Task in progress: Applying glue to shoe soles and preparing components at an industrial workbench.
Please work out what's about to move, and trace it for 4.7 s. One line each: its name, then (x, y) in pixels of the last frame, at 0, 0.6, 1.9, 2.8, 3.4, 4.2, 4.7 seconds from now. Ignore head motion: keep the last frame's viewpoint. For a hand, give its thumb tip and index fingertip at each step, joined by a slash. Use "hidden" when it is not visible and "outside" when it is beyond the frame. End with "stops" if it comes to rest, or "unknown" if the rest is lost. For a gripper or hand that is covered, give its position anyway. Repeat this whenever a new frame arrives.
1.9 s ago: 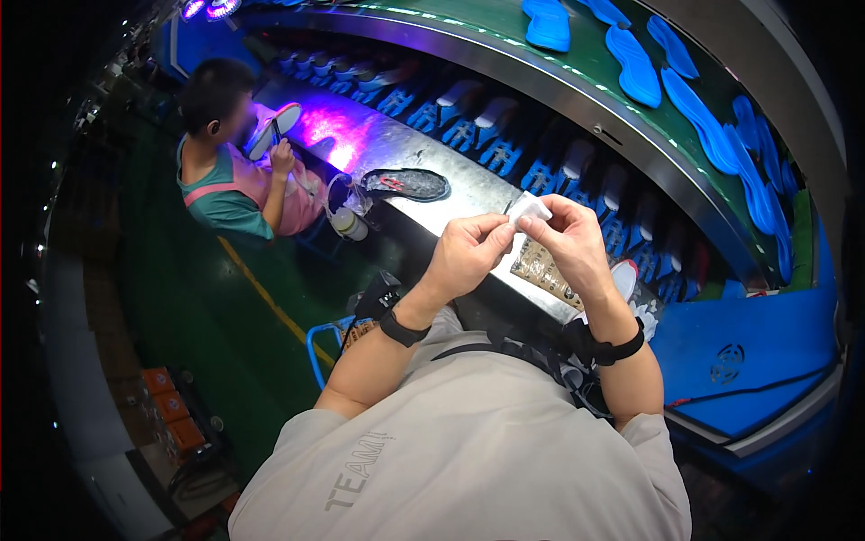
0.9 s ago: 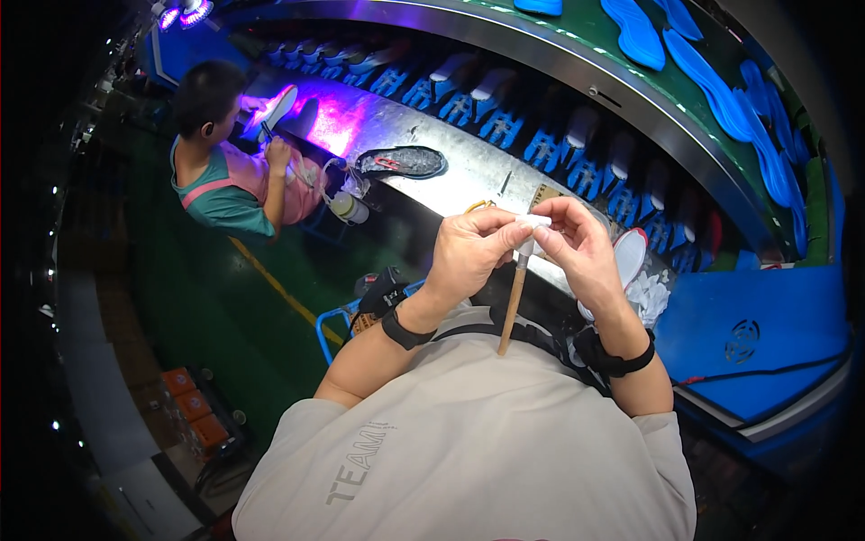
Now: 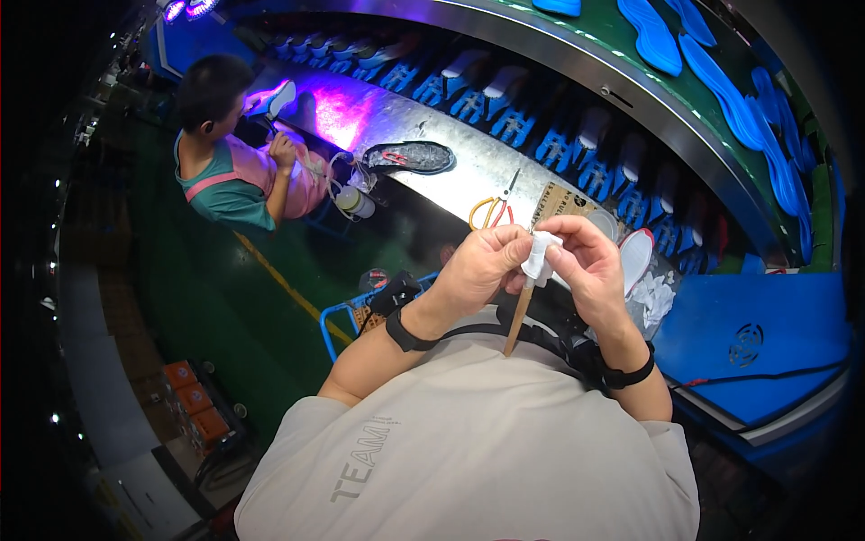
small white cloth: (541, 254) (542, 247) (534, 256) (523, 246) (524, 239) (531, 229) (514, 229)
wooden-handled brush: (519, 314) (515, 316) (517, 305) (514, 295) (513, 287) (512, 293) (496, 280)
left hand: (525, 240)/(544, 253) (533, 250)/(533, 237) (535, 251)/(539, 237) (532, 299)/(537, 276) (515, 248)/(522, 235) (518, 238)/(527, 225) (510, 216)/(523, 207)
right hand: (549, 248)/(544, 236) (546, 249)/(542, 240) (538, 246)/(547, 231) (523, 307)/(520, 285) (519, 266)/(526, 250) (520, 255)/(517, 258) (784, 258)/(787, 234)

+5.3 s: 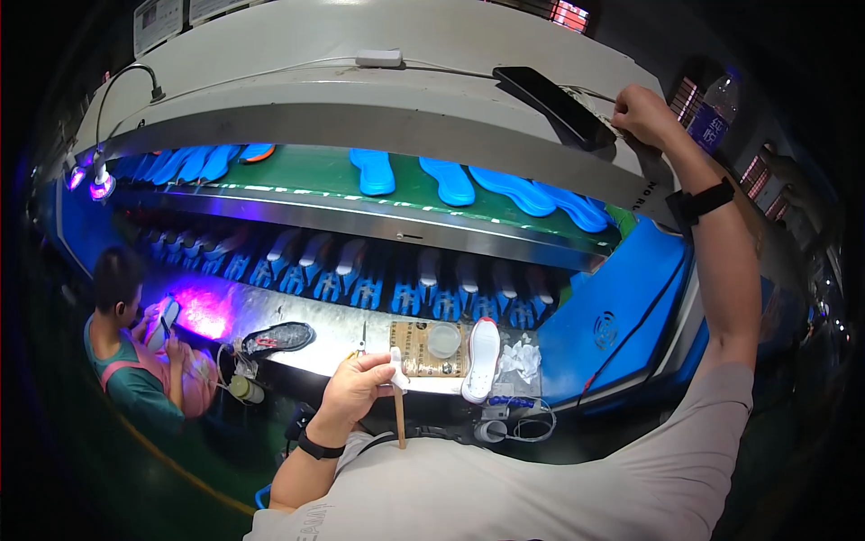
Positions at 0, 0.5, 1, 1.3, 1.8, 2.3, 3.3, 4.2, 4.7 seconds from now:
small white cloth: (397, 368) (399, 367) (408, 364) (411, 366) (417, 369) (429, 374) (423, 372) (429, 392) (425, 375)
wooden-handled brush: (400, 411) (400, 408) (402, 405) (400, 407) (390, 415) (382, 435) hidden (414, 417) (414, 413)
thin pale rubber band: hidden hidden hidden (456, 346) (448, 339) (419, 367) (437, 371) (434, 382) (432, 389)
left hand: (392, 367)/(400, 358) (392, 365)/(404, 358) (398, 364)/(408, 353) (402, 363)/(412, 354) (410, 367)/(417, 354) (421, 379)/(408, 347) (413, 370)/(418, 364) (420, 387)/(427, 387) (419, 386)/(413, 376)
right hand: (617, 118)/(622, 116) (631, 81)/(634, 85) (634, 188)/(622, 139) (462, 326)/(461, 328) (449, 332)/(439, 324) (435, 383)/(425, 360) (449, 372)/(448, 378) (430, 374)/(437, 382) (437, 394)/(437, 391)

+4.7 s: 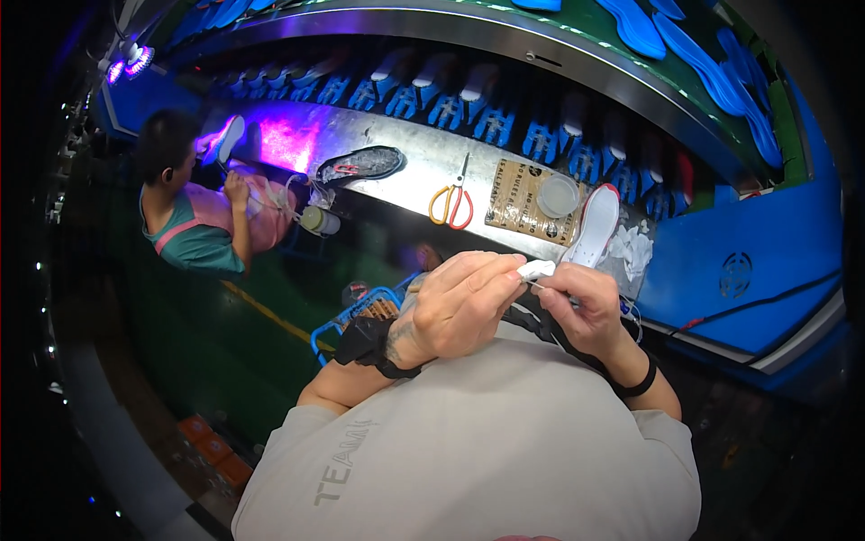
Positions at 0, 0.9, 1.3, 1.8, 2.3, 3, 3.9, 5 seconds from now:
small white cloth: (535, 270) (534, 271) (531, 283) (529, 251) (540, 303) (539, 263) (546, 260) (527, 219)
wooden-handled brush: (502, 312) (505, 298) (496, 300) (485, 304) (487, 308) (489, 313) (508, 294) (491, 264)
thin pale rubber band: (537, 284) (543, 273) (545, 272) (547, 271) (541, 283) (560, 285) (549, 256) hidden
left hand: (521, 280)/(517, 269) (523, 264)/(525, 260) (531, 275)/(530, 273) (514, 244)/(522, 247) (531, 299)/(533, 298) (523, 249)/(532, 258) (536, 257)/(541, 259) (520, 212)/(516, 200)
right hand: (541, 293)/(543, 289) (545, 287)/(549, 281) (533, 264)/(543, 271) (555, 293)/(559, 289) (542, 267)/(544, 273) (573, 308)/(573, 308) (554, 254)/(553, 237) (536, 209)/(527, 199)

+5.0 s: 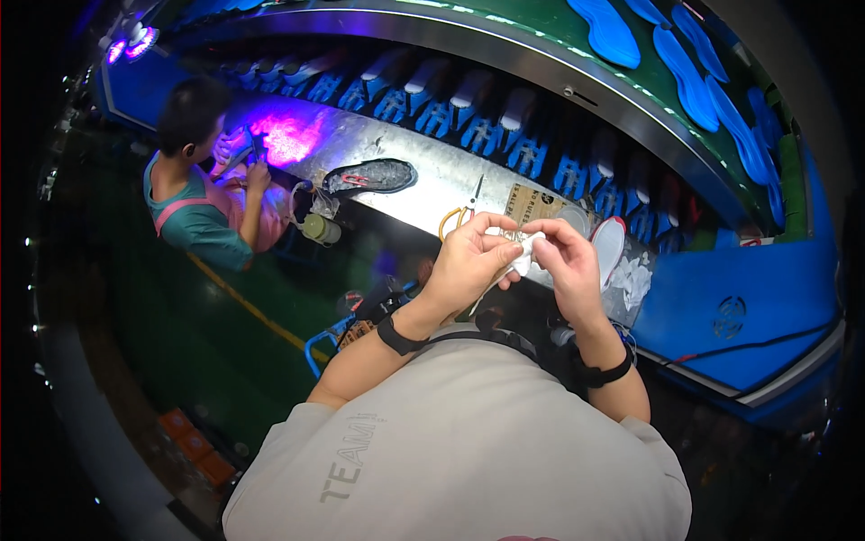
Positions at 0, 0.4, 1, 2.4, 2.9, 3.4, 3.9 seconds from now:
small white cloth: (526, 253) (468, 196) (446, 196) (442, 195) (446, 206) (446, 198) (454, 200)
wooden-handled brush: (484, 293) (459, 214) (427, 201) (429, 198) (429, 206) (428, 200) (433, 199)
scissors with red and yellow handles: (466, 208) (466, 208) (465, 216) (451, 233) (448, 226) (450, 238) (464, 253)
left hand: (519, 245)/(518, 231) (461, 234)/(467, 224) (425, 209)/(428, 195) (429, 199)/(429, 199) (431, 206)/(430, 206) (422, 193)/(423, 187) (421, 201)/(425, 191)
right hand: (536, 244)/(529, 232) (512, 183)/(508, 178) (458, 238)/(481, 207) (461, 223)/(438, 233) (459, 215)/(434, 226) (450, 230)/(438, 237) (466, 251)/(452, 254)

